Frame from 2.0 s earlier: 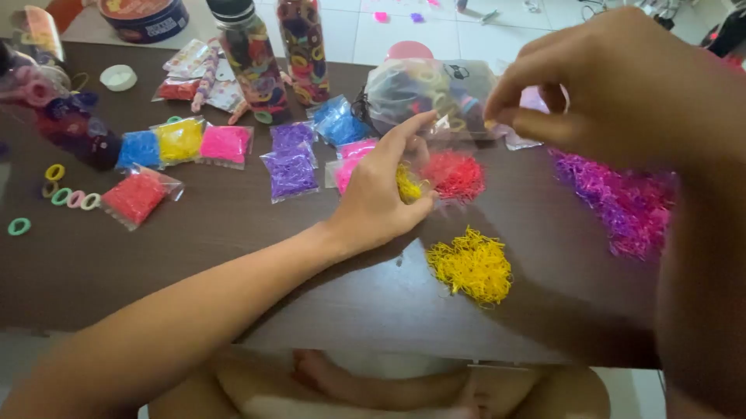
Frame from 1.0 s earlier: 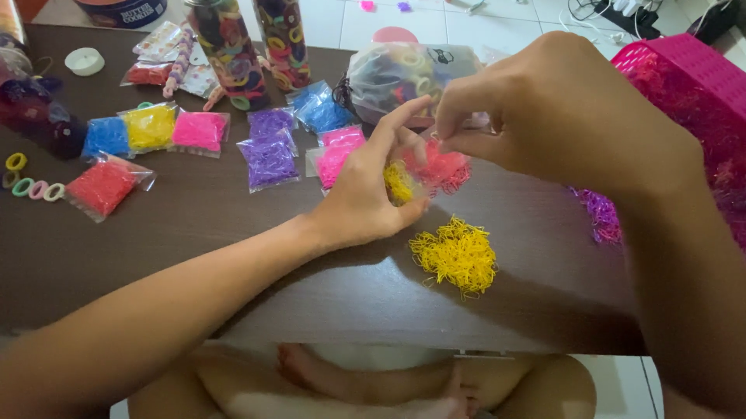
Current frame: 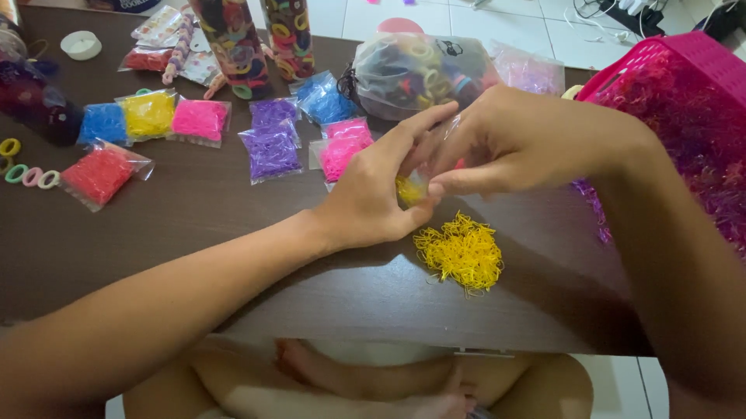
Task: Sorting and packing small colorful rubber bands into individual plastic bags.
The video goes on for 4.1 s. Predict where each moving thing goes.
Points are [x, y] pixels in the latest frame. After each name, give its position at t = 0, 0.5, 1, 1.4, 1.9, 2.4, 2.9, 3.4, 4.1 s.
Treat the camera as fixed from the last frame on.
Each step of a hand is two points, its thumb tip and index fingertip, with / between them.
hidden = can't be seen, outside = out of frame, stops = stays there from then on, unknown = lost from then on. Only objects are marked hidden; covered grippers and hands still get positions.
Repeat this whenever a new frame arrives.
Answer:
clear plastic bag with yellow rubber bands: [422, 175] [422, 157] [424, 168] [420, 164] [412, 172] [409, 174] [375, 110] [381, 120] [396, 133]
left hand: [435, 195]/[445, 107] [441, 194]/[436, 96] [445, 200]/[444, 109] [440, 205]/[443, 113] [438, 202]/[446, 114] [430, 197]/[447, 112] [405, 142]/[386, 55] [407, 149]/[397, 65] [416, 165]/[409, 79]
right hand: [447, 190]/[445, 200] [452, 167]/[448, 174] [448, 183]/[456, 187] [442, 161]/[425, 168] [433, 161]/[423, 175] [431, 170]/[429, 185] [467, 134]/[456, 124] [444, 228]/[436, 230] [449, 159]/[432, 156]

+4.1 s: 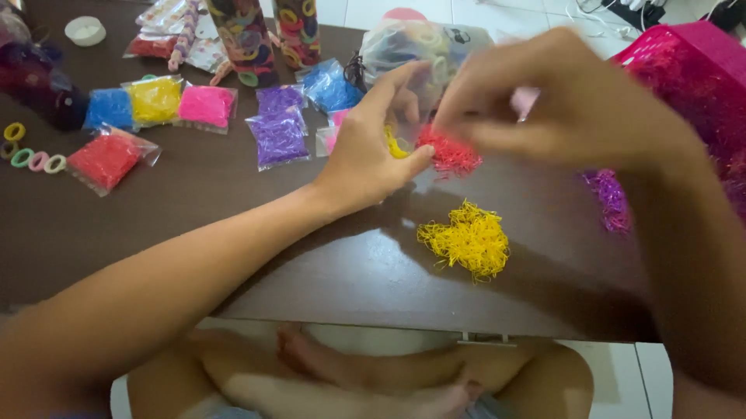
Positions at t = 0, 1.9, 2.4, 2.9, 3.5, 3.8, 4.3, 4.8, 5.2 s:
clear plastic bag with yellow rubber bands: [408, 119] [526, 118] [490, 140] [490, 148] [486, 149] [485, 154] [482, 154] [477, 149] [488, 150]
right hand: [463, 144]/[447, 140] [532, 110]/[543, 139] [509, 128]/[512, 137] [510, 131]/[508, 135] [505, 134]/[509, 139] [504, 135]/[507, 142] [501, 140]/[504, 143] [496, 144]/[500, 148] [507, 157]/[514, 155]

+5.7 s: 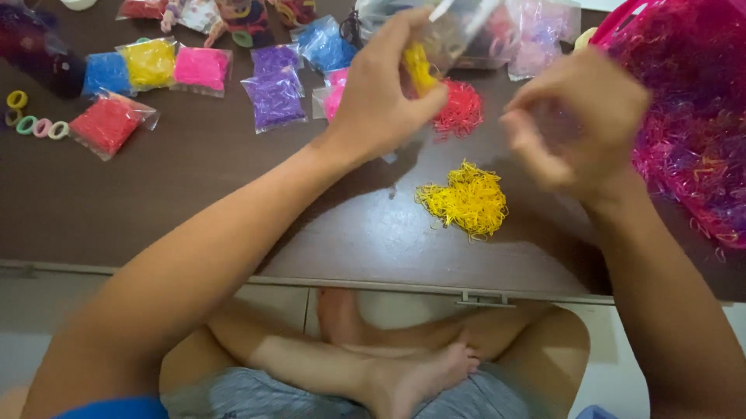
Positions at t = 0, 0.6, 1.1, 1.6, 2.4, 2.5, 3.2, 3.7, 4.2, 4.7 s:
clear plastic bag with yellow rubber bands: [445, 44] [456, 62] [450, 64] [454, 72] [469, 104] [471, 107] [469, 103] [470, 107] [469, 112] [468, 126]
pinch of yellow rubber bands: hidden hidden hidden [434, 178] [449, 174] [448, 176] [528, 78] [505, 100] hidden hidden
left hand: [439, 88]/[439, 13] [444, 107]/[446, 33] [441, 104]/[443, 33] [437, 112]/[449, 42] [447, 134]/[466, 68] [448, 137]/[468, 69] [445, 137]/[467, 62] [447, 144]/[472, 69] [446, 147]/[473, 69] [456, 161]/[488, 83]
right hand: [511, 118]/[518, 106] [428, 207]/[422, 193] [436, 191]/[431, 186] [458, 182]/[447, 177] [468, 182]/[453, 169] [469, 184]/[453, 171] [534, 81]/[541, 66] [512, 95]/[515, 78] [515, 97]/[510, 88] [486, 145]/[457, 142]

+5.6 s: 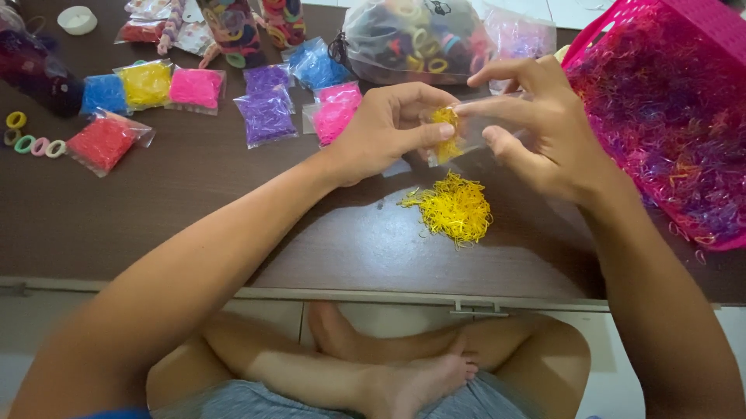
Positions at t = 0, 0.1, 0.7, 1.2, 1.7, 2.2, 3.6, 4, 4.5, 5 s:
clear plastic bag with yellow rubber bands: [462, 129] [462, 128] [459, 133] [452, 137] [454, 137] [455, 135] [447, 139] [450, 132] [458, 125] [441, 93]
left hand: [447, 135]/[458, 108] [448, 136]/[457, 107] [451, 139]/[460, 112] [453, 147]/[463, 117] [450, 153]/[460, 119] [447, 153]/[458, 115] [455, 148]/[467, 116] [458, 147]/[470, 111] [463, 155]/[478, 95] [434, 132]/[447, 53]
right hand: [493, 138]/[461, 116] [491, 133]/[462, 116] [485, 125]/[467, 110] [471, 140]/[449, 122] [478, 132]/[453, 128] [484, 128]/[457, 128] [469, 148]/[440, 124] [476, 138]/[455, 120] [484, 123]/[472, 174] [538, 85]/[533, 56]

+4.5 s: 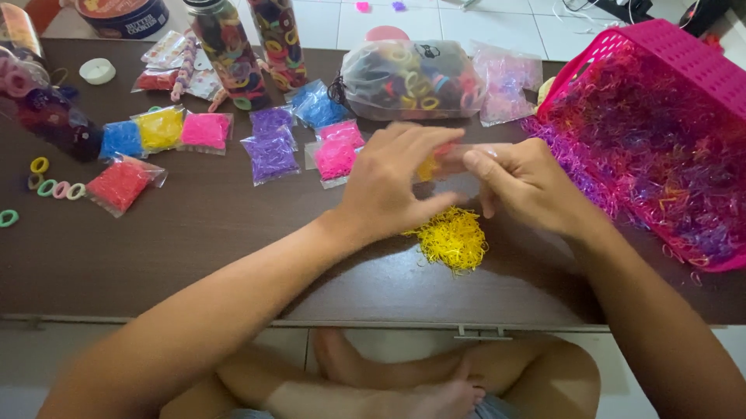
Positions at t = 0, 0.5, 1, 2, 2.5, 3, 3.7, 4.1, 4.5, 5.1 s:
clear plastic bag with yellow rubber bands: [445, 162] [429, 134] [415, 122] [421, 130] [436, 149] [446, 161] [442, 165] [448, 182] stops
pinch of yellow rubber bands: hidden hidden hidden [467, 217] [472, 199] [488, 133] hidden hidden hidden hidden
left hand: [453, 187]/[461, 136] [425, 167]/[432, 100] [426, 157]/[417, 81] [426, 166]/[427, 94] [425, 183]/[437, 116] [435, 202]/[453, 131] [436, 205]/[455, 131] [433, 215]/[463, 150] stops
right hand: [468, 161]/[461, 205] [516, 124]/[509, 99] [514, 226]/[459, 211] [487, 221]/[469, 214] [489, 202]/[477, 190] [491, 140]/[494, 126] [506, 168]/[497, 157] [467, 209]/[445, 200] stops

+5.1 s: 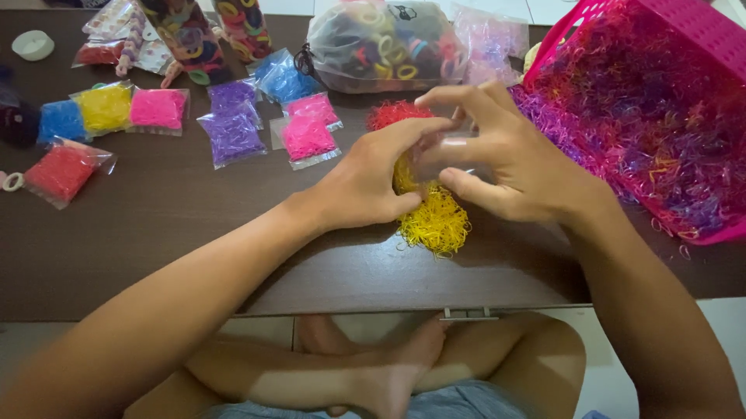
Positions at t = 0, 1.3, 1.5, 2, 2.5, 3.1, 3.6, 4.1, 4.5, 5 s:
clear plastic bag with yellow rubber bands: [428, 161] [389, 97] [390, 98] [389, 100] [392, 104] [411, 135] [412, 145] [415, 148] [418, 150] [421, 161]
pinch of yellow rubber bands: hidden hidden hidden [419, 183] [434, 163] [451, 117] [438, 131] [437, 129] hidden hidden
left hand: [415, 195]/[447, 122] [394, 135]/[394, 47] [395, 138]/[399, 50] [398, 141]/[401, 52] [396, 144]/[403, 60] [398, 175]/[425, 93] [406, 182]/[429, 100] [407, 186]/[435, 105] [410, 185]/[438, 104] [412, 192]/[440, 119]
right hand: [448, 180]/[425, 171] [487, 198]/[468, 192] [471, 191]/[463, 182] [448, 188]/[425, 178] [455, 173]/[446, 157] [462, 122]/[460, 111] [449, 124]/[445, 122] [443, 128]/[449, 125] [457, 176]/[443, 161] [436, 181]/[411, 156]

